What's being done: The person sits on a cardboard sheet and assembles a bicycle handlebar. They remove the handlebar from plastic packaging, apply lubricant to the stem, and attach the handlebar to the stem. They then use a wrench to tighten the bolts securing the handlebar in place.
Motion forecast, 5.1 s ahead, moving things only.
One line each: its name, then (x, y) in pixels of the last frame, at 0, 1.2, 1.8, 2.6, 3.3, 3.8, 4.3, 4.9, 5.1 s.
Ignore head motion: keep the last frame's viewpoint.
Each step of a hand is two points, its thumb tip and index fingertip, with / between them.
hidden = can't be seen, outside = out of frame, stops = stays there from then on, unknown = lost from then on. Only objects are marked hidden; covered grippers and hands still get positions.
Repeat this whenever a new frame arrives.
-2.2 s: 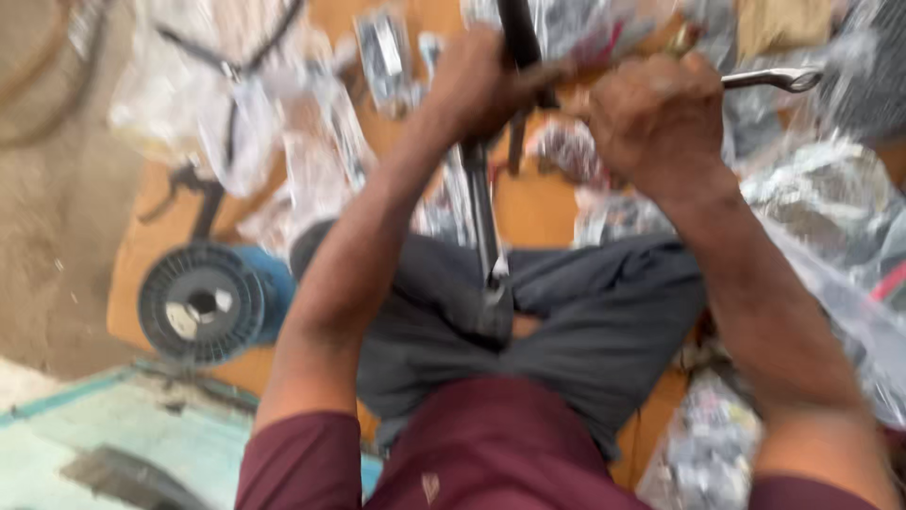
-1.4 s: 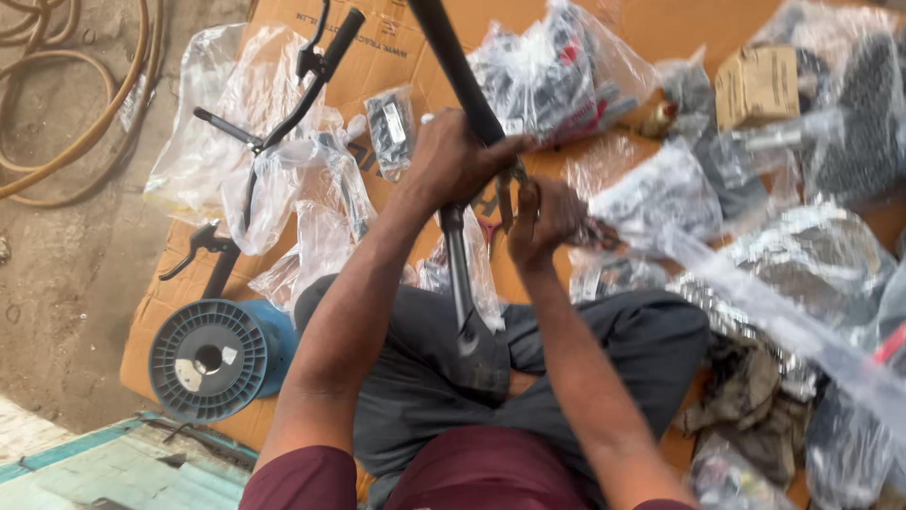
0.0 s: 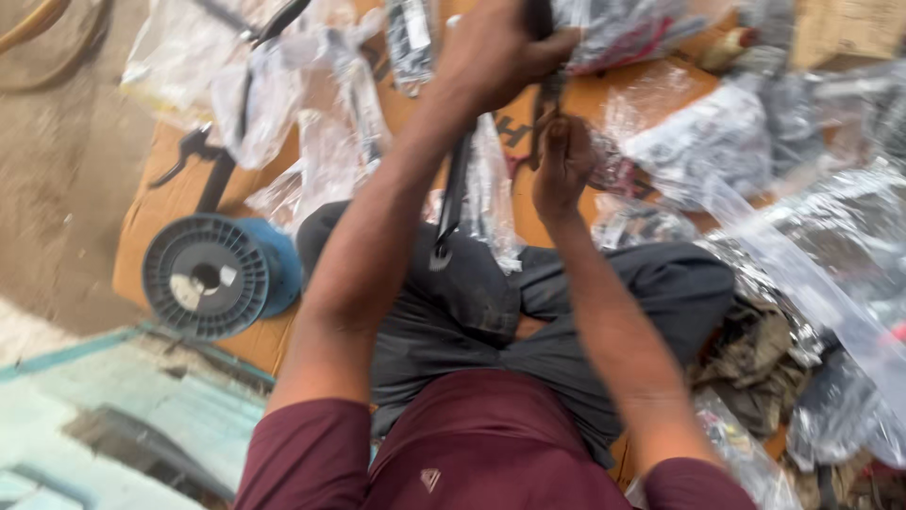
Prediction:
silver ring wrench: (549, 120) (731, 123) (699, 143) (704, 142) (704, 116) (765, 116) (749, 127) (722, 135) (703, 129)
black tubular bicycle frame: (521, 50) (565, 53) (556, 78) (562, 59) (543, 52) (597, 53) (590, 76) (582, 71) (571, 59)
left hand: (584, 43)/(539, 50) (625, 43)/(578, 64) (621, 67)/(585, 63) (614, 61)/(564, 93) (606, 40)/(555, 79) (655, 55)/(578, 86) (645, 63)/(577, 98) (623, 71)/(582, 82) (613, 71)/(579, 82)
right hand: (556, 131)/(559, 131) (634, 123)/(687, 144) (632, 137)/(675, 163) (662, 131)/(687, 143) (656, 117)/(690, 129) (687, 115)/(744, 122) (665, 129)/(718, 145) (648, 113)/(682, 139) (630, 120)/(670, 134)

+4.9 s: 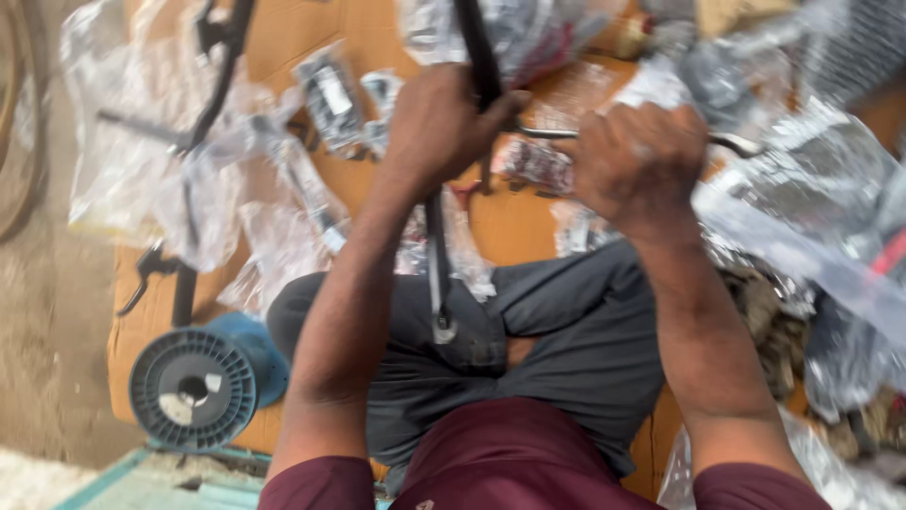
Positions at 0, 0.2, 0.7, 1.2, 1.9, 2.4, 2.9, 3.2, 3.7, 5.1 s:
silver ring wrench: (634, 137) (617, 132) (601, 169) (605, 140) (541, 150) (639, 129) (596, 134) (569, 142) (621, 123) (635, 115)
black tubular bicycle frame: (481, 106) (466, 98) (444, 130) (475, 105) (468, 94) (485, 102) (488, 96) (468, 106) (494, 94) (466, 104)
left hand: (520, 98)/(487, 114) (510, 100)/(483, 115) (488, 125)/(469, 134) (518, 103)/(487, 122) (509, 84)/(481, 107) (531, 98)/(488, 116) (526, 92)/(482, 100) (512, 104)/(478, 117) (536, 87)/(499, 93) (511, 89)/(480, 108)
right hand: (556, 133)/(599, 147) (543, 140)/(587, 144) (528, 164)/(566, 174) (553, 152)/(594, 152) (518, 139)/(530, 141) (554, 140)/(606, 143) (554, 144)/(580, 151) (525, 144)/(549, 143) (578, 137)/(614, 135) (606, 136)/(674, 145)

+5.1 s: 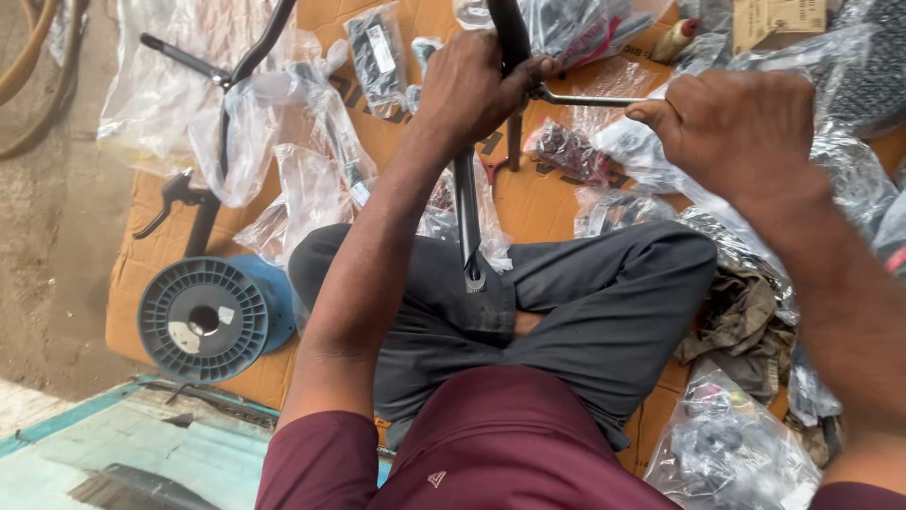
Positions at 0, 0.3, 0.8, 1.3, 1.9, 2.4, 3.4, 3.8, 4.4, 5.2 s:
silver ring wrench: (665, 103) (630, 115) (580, 148) (682, 93) (654, 111) (610, 121) (578, 116) (567, 146) (546, 154) (559, 138)
black tubular bicycle frame: (507, 68) (486, 65) (509, 72) (524, 62) (500, 56) (498, 56) (447, 56) (459, 75) (455, 80) (471, 74)
left hand: (553, 57)/(519, 76) (532, 57)/(500, 76) (544, 65)/(504, 83) (571, 60)/(532, 67) (540, 61)/(512, 71) (538, 53)/(508, 50) (494, 62)/(478, 76) (497, 66)/(478, 78) (495, 78)/(479, 87) (510, 80)/(484, 94)
right hand: (635, 121)/(700, 137) (613, 125)/(664, 145) (581, 156)/(583, 161) (685, 100)/(751, 104) (627, 136)/(667, 148) (607, 135)/(630, 147) (571, 129)/(593, 131) (579, 154)/(571, 145) (540, 146)/(557, 140) (554, 144)/(568, 151)

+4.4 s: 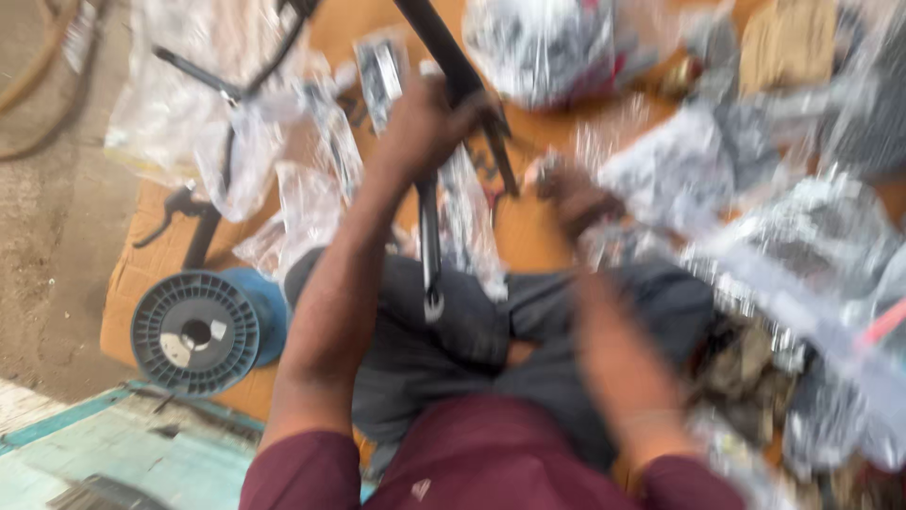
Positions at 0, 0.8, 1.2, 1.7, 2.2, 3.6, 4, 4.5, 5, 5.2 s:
silver ring wrench: (549, 173) (562, 158) (578, 151) (610, 138) (624, 107) (543, 184) (631, 163) (666, 135) (630, 125) (672, 103)
black tubular bicycle frame: (462, 99) (477, 94) (476, 88) (483, 89) (493, 84) (542, 109) (529, 86) (538, 78) (533, 60) (539, 68)
left hand: (500, 98)/(485, 106) (515, 101)/(490, 113) (514, 94)/(497, 109) (519, 93)/(500, 107) (528, 84)/(500, 106) (560, 91)/(527, 101) (565, 83)/(530, 102) (571, 73)/(548, 78) (567, 57)/(538, 69) (576, 61)/(536, 83)
right hand: (544, 165)/(560, 160) (557, 163)/(571, 171) (573, 161)/(602, 174) (604, 139)/(660, 148) (620, 123)/(678, 127) (540, 168)/(528, 176) (638, 177)/(661, 190) (631, 144)/(671, 156) (643, 142)/(647, 150) (675, 126)/(733, 143)

